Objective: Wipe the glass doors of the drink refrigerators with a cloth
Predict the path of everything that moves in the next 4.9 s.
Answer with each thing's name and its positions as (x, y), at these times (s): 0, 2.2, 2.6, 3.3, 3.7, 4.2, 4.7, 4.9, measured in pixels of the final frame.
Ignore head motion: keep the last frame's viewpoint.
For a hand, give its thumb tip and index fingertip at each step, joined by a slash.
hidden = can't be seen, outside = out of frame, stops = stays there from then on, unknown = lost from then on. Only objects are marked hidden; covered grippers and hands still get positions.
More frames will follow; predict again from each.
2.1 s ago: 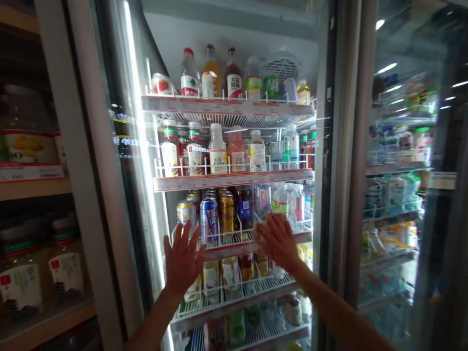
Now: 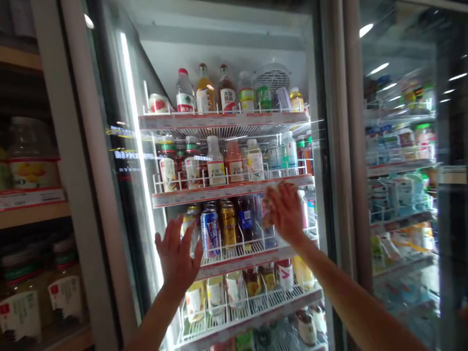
crumpled beige cloth: (278, 200) (221, 185) (206, 191) (257, 157) (243, 176) (242, 176) (231, 186) (225, 164)
right hand: (274, 206)/(274, 187) (228, 191)/(219, 173) (211, 194)/(205, 173) (249, 164)/(250, 145) (247, 185)/(236, 168) (239, 189)/(237, 171) (235, 201)/(226, 181) (224, 169)/(221, 151)

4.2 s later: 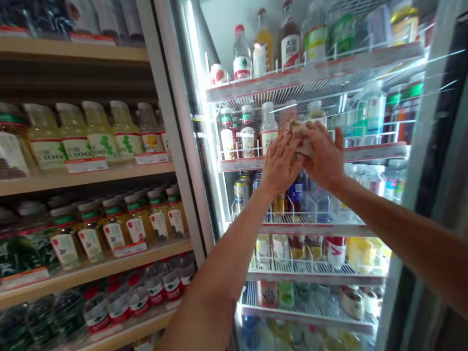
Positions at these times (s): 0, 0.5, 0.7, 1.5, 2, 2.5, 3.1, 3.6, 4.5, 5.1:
crumpled beige cloth: (303, 139) (289, 151) (284, 128) (291, 137) (266, 134) (292, 151) (271, 146) (257, 116) (287, 94) (333, 119)
left hand: (304, 156)/(305, 139) (285, 154)/(288, 147) (216, 114)/(227, 107) (289, 147)/(292, 131) (284, 151)/(277, 128) (291, 164)/(297, 143) (268, 157)/(279, 142) (263, 131)/(272, 115) (306, 109)/(308, 88) (327, 131)/(341, 115)
right hand: (298, 155)/(297, 135) (292, 166)/(284, 146) (283, 133)/(281, 113) (288, 165)/(283, 154) (329, 157)/(327, 140) (333, 158)/(325, 145) (333, 159)/(326, 147) (333, 161)/(325, 148) (367, 128)/(382, 98) (377, 128)/(388, 99)

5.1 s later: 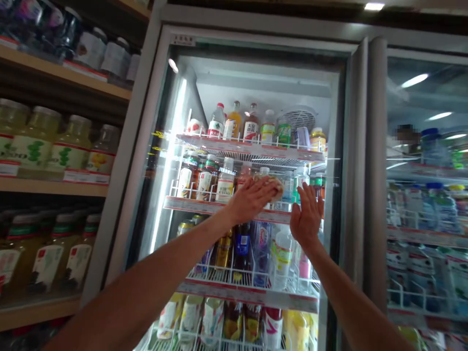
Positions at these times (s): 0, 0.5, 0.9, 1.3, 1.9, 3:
crumpled beige cloth: (266, 188) (239, 185) (240, 191) (239, 215) (156, 192) (252, 199)
left hand: (261, 197)/(272, 187) (236, 196)/(249, 183) (240, 205)/(250, 191) (236, 228)/(245, 212) (181, 206)/(177, 186) (258, 209)/(261, 189)
right hand: (294, 204)/(297, 185) (293, 202)/(291, 190) (293, 202)/(291, 190) (292, 204)/(292, 190) (290, 226)/(292, 208) (274, 223)/(277, 203)

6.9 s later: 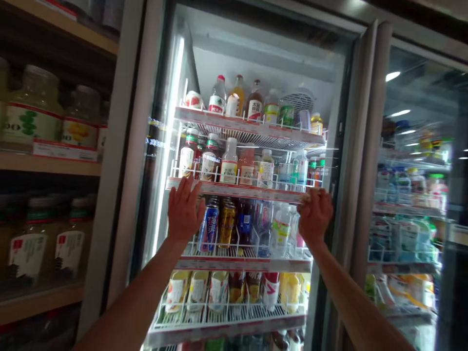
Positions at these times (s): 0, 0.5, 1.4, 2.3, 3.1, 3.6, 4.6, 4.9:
crumpled beige cloth: (313, 202) (303, 204) (245, 255) (302, 267) (245, 230) (264, 220) (271, 202) (289, 192)
left hand: (203, 200)/(202, 180) (203, 200)/(202, 181) (202, 228)/(202, 209) (201, 238)/(200, 221) stops
right hand: (297, 207)/(303, 189) (295, 210)/(302, 193) (247, 254)/(240, 240) (301, 258)/(305, 240) (254, 234)/(252, 218) (262, 225)/(262, 208) (264, 209)/(267, 192) (269, 202)/(272, 185)

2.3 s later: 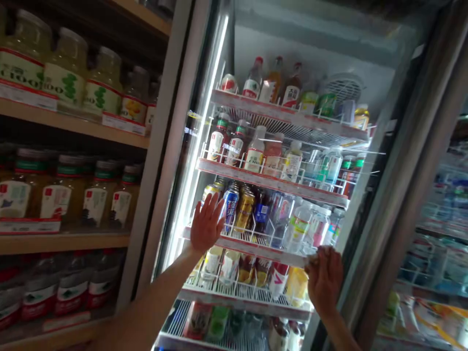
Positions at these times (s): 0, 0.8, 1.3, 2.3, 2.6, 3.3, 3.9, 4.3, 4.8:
crumpled beige cloth: (320, 262) (267, 215) (287, 209) (297, 192) (319, 184) (267, 189) (257, 197) (258, 223) (243, 224)
left hand: (224, 215)/(226, 199) (223, 216)/(225, 200) (223, 217)/(225, 199) (223, 216)/(226, 200) (222, 216)/(225, 200) (222, 217)/(225, 201) (263, 200)/(266, 184) (253, 231)/(260, 217) (240, 231)/(246, 217)
right hand: (320, 254)/(327, 237) (274, 221)/(276, 205) (284, 214)/(287, 197) (289, 199)/(294, 182) (294, 192)/(301, 175) (260, 198)/(260, 180) (294, 199)/(305, 178) (320, 203)/(324, 183) (320, 202)/(324, 184)

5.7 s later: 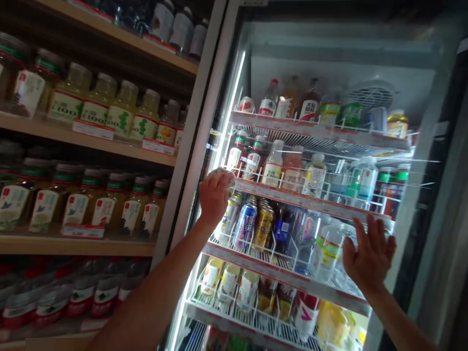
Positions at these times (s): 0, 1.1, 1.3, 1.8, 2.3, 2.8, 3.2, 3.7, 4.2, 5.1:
crumpled beige cloth: (220, 183) (267, 224) (250, 210) (231, 184) (277, 199) (268, 183) (282, 187) (260, 163) (297, 204) (263, 157)
left hand: (230, 190)/(237, 177) (265, 237)/(274, 223) (258, 227)/(265, 213) (251, 205)/(254, 189) (269, 206)/(280, 193) (270, 196)/(279, 182) (278, 197)/(290, 184) (279, 193)/(288, 178) (282, 203)/(299, 194) (279, 186)/(290, 171)

